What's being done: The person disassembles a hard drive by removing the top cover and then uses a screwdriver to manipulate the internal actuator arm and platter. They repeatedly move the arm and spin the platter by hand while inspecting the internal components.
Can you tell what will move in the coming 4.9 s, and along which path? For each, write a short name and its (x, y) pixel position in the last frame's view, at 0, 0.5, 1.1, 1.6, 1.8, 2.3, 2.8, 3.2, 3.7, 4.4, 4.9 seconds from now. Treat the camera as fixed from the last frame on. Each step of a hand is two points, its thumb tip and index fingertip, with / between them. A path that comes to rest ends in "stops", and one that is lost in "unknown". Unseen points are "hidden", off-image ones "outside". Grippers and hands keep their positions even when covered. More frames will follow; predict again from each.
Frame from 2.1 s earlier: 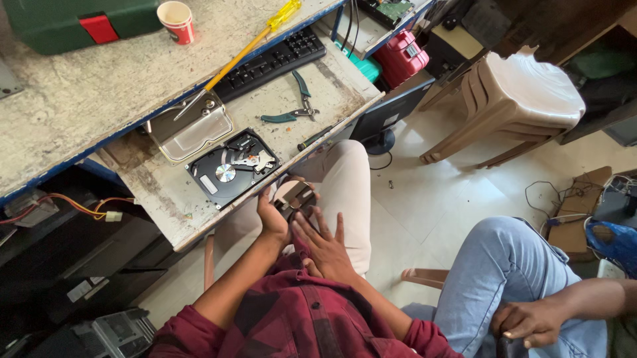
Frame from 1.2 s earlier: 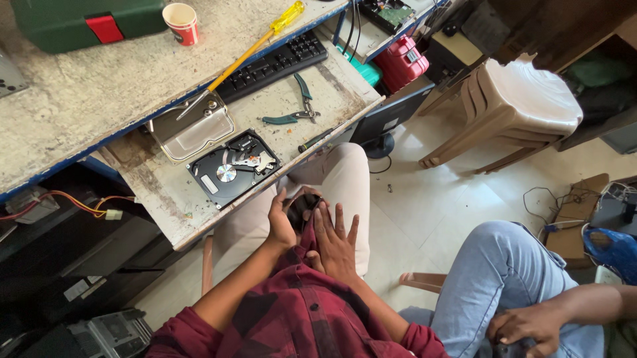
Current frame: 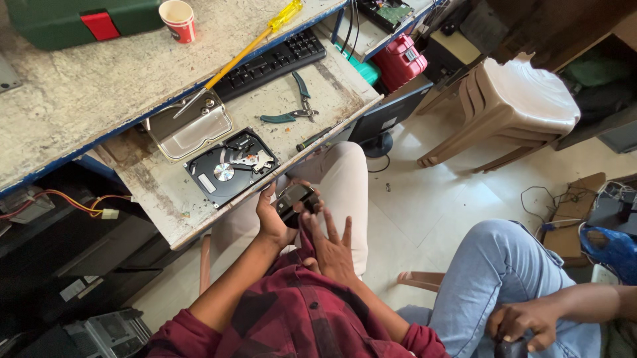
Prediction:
round mirror-like hard drive platter: (298, 206) (309, 216) (303, 211) (302, 207) (304, 208) (312, 205) (305, 203) (307, 202) (299, 200) (306, 220) (306, 221)
left hand: (269, 182)/(304, 186) (295, 198)/(318, 200) (277, 188)/(310, 191) (279, 191)/(311, 186) (287, 194)/(316, 188) (299, 191)/(315, 192) (285, 188)/(310, 193) (286, 187)/(318, 196) (312, 224)/(298, 180) (307, 247)/(311, 204) (307, 247)/(309, 201)
right hand: (303, 260)/(313, 215) (307, 253)/(325, 206) (299, 268)/(295, 226) (304, 249)/(320, 210) (303, 252)/(320, 210) (302, 251)/(323, 208) (302, 246)/(316, 211) (306, 244)/(311, 215) (322, 241)/(320, 229) (306, 256)/(310, 217) (316, 245)/(322, 212)

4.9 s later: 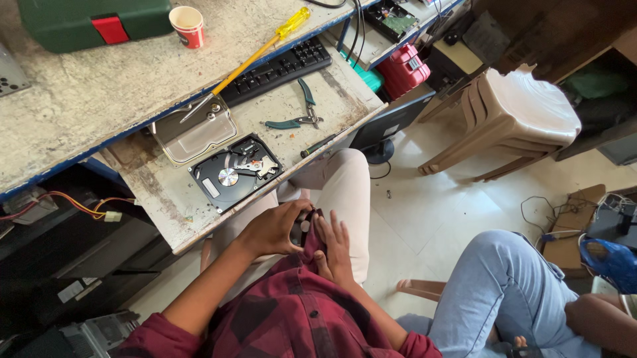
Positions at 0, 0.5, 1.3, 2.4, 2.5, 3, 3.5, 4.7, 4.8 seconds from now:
round mirror-like hard drive platter: (305, 226) (304, 222) (307, 222) (309, 221) (305, 216) (311, 222) (308, 219) (298, 213) (298, 213)
left hand: (305, 252)/(308, 206) (307, 248)/(312, 200) (293, 206)/(318, 208) (289, 209)/(322, 211) (277, 203)/(317, 207) (288, 208)/(322, 212) (290, 208)/(318, 206) (271, 192)/(309, 199) (273, 194)/(306, 198)
right hand: (314, 250)/(321, 217) (312, 261)/(322, 220) (302, 256)/(322, 213) (304, 265)/(309, 216) (298, 271)/(299, 224) (300, 265)/(311, 214) (302, 250)/(322, 206) (302, 255)/(318, 212) (301, 253)/(319, 211)

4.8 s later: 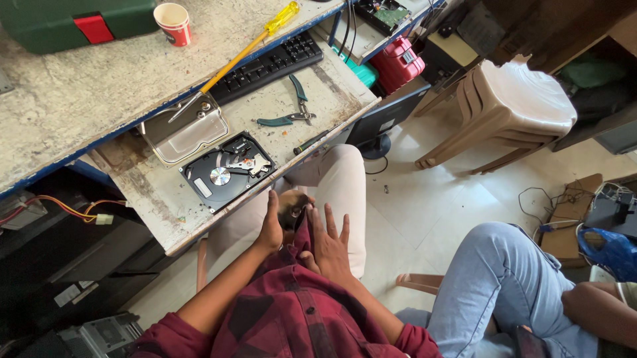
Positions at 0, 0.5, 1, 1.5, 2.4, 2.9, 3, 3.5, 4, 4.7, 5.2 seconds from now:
round mirror-like hard drive platter: (296, 211) (309, 218) (272, 201) (213, 181) (217, 177) stops
left hand: (269, 192)/(304, 195) (287, 198)/(324, 207) (227, 180)/(296, 181) (242, 223)/(210, 137) (244, 213)/(212, 132) (245, 210)/(211, 133) (246, 208)/(211, 134) (245, 205)/(207, 137) (224, 222)/(163, 166) (209, 223)/(164, 167) (205, 226)/(177, 170)
right hand: (298, 251)/(316, 208) (301, 268)/(307, 219) (321, 245)/(322, 219) (280, 201)/(279, 199) (287, 198)/(288, 191) (283, 201)/(286, 193) (283, 200)/(285, 192) (284, 202)/(285, 194) (294, 198)/(297, 201) (245, 161)/(230, 162) (240, 165)/(222, 157)

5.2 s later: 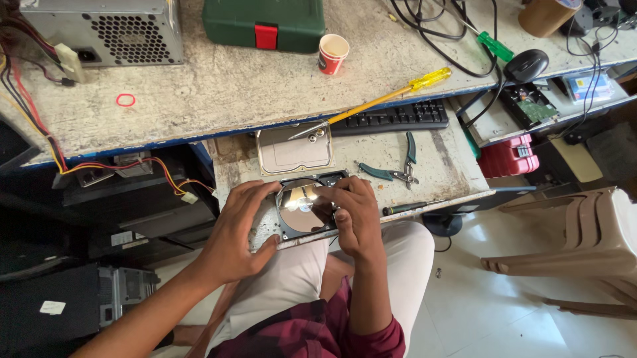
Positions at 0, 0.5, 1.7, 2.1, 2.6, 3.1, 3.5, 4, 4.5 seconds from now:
left hand: (275, 241)/(276, 184) (274, 240)/(278, 186) (278, 233)/(275, 181) (266, 230)/(252, 177) (261, 231)/(255, 180) (261, 230)/(259, 184) (261, 231)/(260, 186) (263, 230)/(261, 185) (289, 252)/(287, 230)
right hand: (338, 209)/(317, 187) (344, 209)/(321, 189) (379, 190)/(360, 182) (307, 199)/(305, 192) (286, 194)/(280, 189) (296, 198)/(286, 190) (312, 210)/(295, 197) (302, 211)/(285, 200) (308, 206)/(285, 195)

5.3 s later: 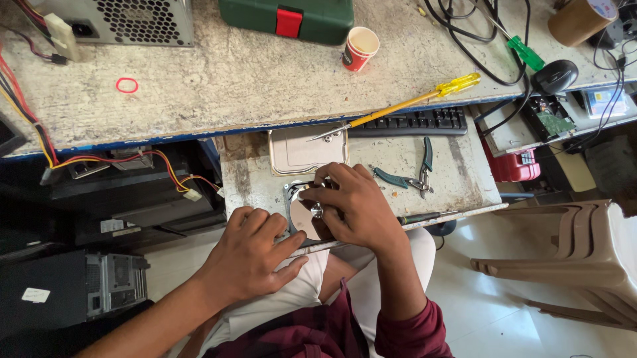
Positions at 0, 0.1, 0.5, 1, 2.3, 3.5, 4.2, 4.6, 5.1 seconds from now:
right hand: (329, 211)/(304, 196) (329, 213)/(303, 197) (324, 221)/(300, 203) (320, 229)/(295, 218) (315, 222)/(295, 206) (315, 235)/(294, 216) (318, 222)/(300, 201) (355, 228)/(340, 203) (358, 253)/(339, 229)

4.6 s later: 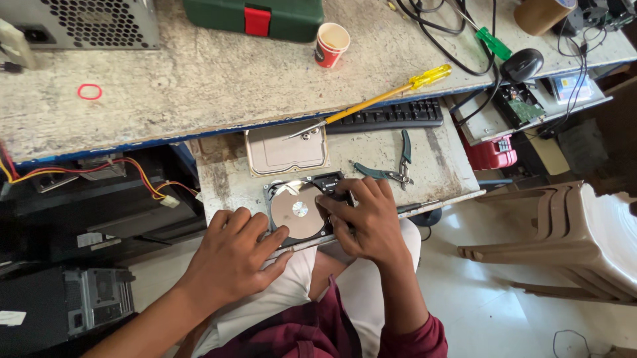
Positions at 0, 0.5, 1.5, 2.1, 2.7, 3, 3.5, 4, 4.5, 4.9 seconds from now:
left hand: (285, 262)/(282, 230) (283, 261)/(283, 231) (283, 263)/(282, 230) (283, 262)/(282, 231) (279, 260)/(272, 235) (280, 258)/(271, 237) stops
right hand: (337, 223)/(320, 199) (341, 247)/(321, 225) (337, 245)/(321, 219) (328, 234)/(316, 209) (292, 219)/(280, 200) (295, 210)/(278, 200) (282, 208)/(272, 198) (278, 204)/(272, 197) stops

